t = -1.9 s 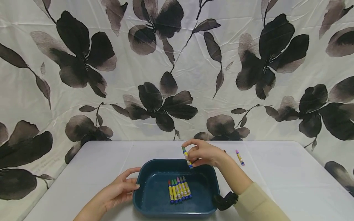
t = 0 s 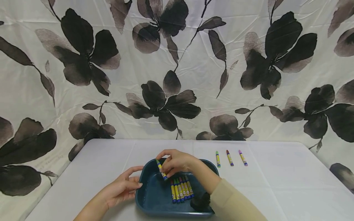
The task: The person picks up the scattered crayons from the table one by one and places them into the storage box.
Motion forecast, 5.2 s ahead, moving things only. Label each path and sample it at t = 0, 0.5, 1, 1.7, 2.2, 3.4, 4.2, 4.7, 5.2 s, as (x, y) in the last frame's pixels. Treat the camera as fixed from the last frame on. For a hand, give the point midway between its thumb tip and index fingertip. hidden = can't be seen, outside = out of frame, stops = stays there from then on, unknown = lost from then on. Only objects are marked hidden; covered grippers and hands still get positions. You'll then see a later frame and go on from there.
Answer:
dark green crayon: (161, 169) (160, 179) (151, 191) stops
right hand: (154, 165) (152, 176) (152, 175) (164, 154) (178, 143) (202, 141) (215, 145) (221, 147) (228, 148)

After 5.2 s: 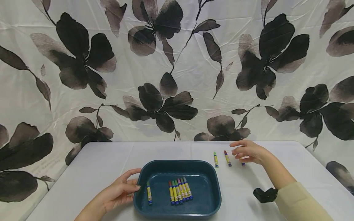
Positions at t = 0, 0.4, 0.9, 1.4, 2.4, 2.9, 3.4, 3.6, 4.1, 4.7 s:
purple crayon: (242, 160) (242, 160) (242, 160) (240, 158) (241, 159) (238, 158) (234, 157) (231, 157) (223, 157) (215, 158)
right hand: (225, 148) (232, 151) (238, 155) (232, 155) (233, 155) (231, 154) (227, 152) (224, 152) (215, 151) (208, 152)

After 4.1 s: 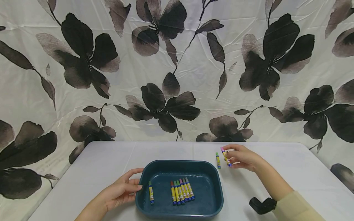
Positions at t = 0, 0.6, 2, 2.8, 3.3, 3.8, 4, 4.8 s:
purple crayon: (226, 157) (219, 159) (195, 166) (181, 169) (180, 167) (172, 167) (169, 166) (161, 165)
right hand: (218, 152) (210, 153) (186, 160) (172, 164) (171, 162) (165, 162) (161, 161) (153, 161)

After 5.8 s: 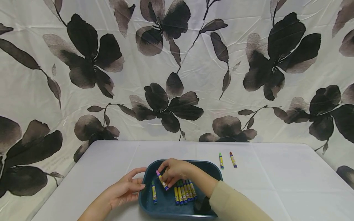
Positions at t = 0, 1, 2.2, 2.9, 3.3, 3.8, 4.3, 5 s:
purple crayon: (162, 180) (160, 190) stops
right hand: (155, 176) (160, 171) (185, 152) (198, 153) (208, 153) (219, 153) (224, 155) (225, 156)

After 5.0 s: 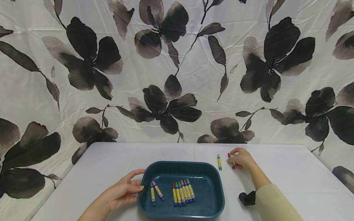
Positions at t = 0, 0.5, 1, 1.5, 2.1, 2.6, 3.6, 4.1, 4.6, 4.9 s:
dark red crayon: (231, 161) (230, 161) (230, 161) (232, 161) (231, 161) (223, 159) (203, 167) (187, 180) (178, 193) (176, 194)
right hand: (224, 157) (221, 157) (221, 156) (223, 156) (223, 155) (215, 153) (194, 159) (177, 171) (169, 183) (167, 183)

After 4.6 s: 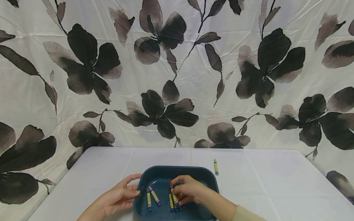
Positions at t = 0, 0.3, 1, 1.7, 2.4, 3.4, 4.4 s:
dark red crayon: (175, 197) (173, 198) (160, 201) stops
right hand: (166, 188) (164, 188) (165, 184) (183, 162) (204, 155) (209, 163) (209, 164)

